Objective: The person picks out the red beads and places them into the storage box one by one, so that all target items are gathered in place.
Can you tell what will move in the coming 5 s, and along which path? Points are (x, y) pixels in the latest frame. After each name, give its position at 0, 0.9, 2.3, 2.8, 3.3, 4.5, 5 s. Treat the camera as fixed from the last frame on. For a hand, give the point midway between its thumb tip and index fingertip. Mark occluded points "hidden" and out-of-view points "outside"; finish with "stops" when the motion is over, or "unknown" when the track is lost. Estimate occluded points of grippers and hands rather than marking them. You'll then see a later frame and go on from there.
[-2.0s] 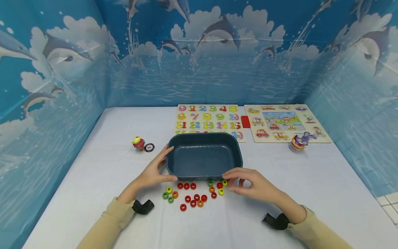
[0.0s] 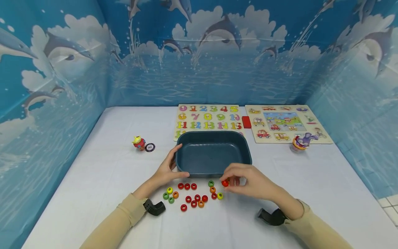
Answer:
red bead: (225, 183) (195, 148) (192, 153) stops
red bead: (214, 196) (214, 196) (214, 196) (214, 196) (214, 196) (197, 138) (196, 148)
right hand: (229, 186) (199, 149) (217, 188) (220, 199) (219, 198) (202, 140) (201, 151)

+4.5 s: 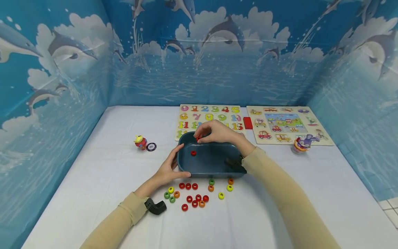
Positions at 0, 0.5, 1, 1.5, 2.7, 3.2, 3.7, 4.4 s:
red bead: (198, 138) (197, 148) (198, 152) stops
red bead: (205, 199) (205, 199) (205, 199) (205, 199) (205, 199) (204, 183) (205, 139) (204, 151)
right hand: (203, 140) (203, 151) (203, 148) (207, 168) (210, 200) (210, 186) (210, 141) (209, 152)

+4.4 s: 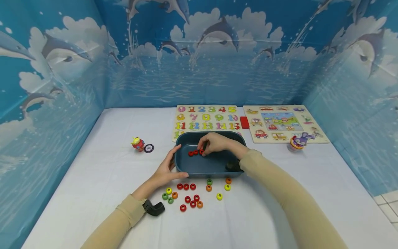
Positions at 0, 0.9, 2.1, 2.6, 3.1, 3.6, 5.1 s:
red bead: (197, 198) (197, 198) (198, 197) (204, 189) (204, 144) (205, 147) (206, 153)
right hand: (206, 153) (210, 158) (202, 200) (208, 191) (209, 146) (210, 149) (205, 179)

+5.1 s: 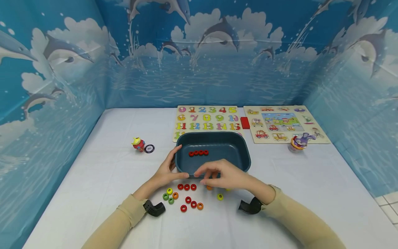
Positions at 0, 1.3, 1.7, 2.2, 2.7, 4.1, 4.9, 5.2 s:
red bead: (193, 187) (200, 195) (214, 171) (214, 140) (210, 149) (211, 153) stops
right hand: (205, 179) (204, 197) (218, 174) (218, 141) (214, 149) (199, 194) (197, 206) (199, 205)

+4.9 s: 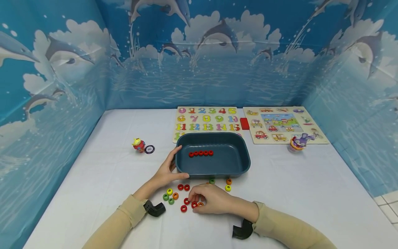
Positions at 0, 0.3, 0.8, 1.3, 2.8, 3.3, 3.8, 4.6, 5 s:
red bead: (194, 205) (196, 204) (200, 160) (192, 154) hidden (191, 163) stops
red bead: (187, 201) (187, 201) (187, 201) (187, 201) (187, 201) (187, 201) (186, 202) (199, 174) (199, 149)
right hand: (197, 206) (199, 205) (204, 160) (197, 151) (197, 168) (193, 203) (190, 204) (204, 176) (203, 148)

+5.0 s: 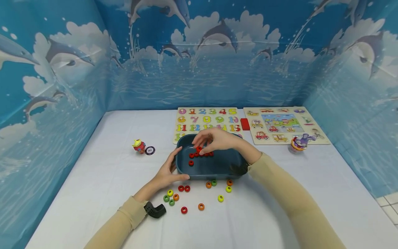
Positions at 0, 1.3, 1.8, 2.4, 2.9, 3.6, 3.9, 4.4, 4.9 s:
red bead: (199, 149) (196, 163) stops
red bead: (187, 189) (187, 189) (187, 189) (187, 189) (187, 190) (198, 197) (203, 180) (198, 148) (201, 159)
right hand: (203, 149) (200, 160) (199, 152) (197, 195) (192, 193) (201, 198) (207, 181) (203, 148) (204, 158)

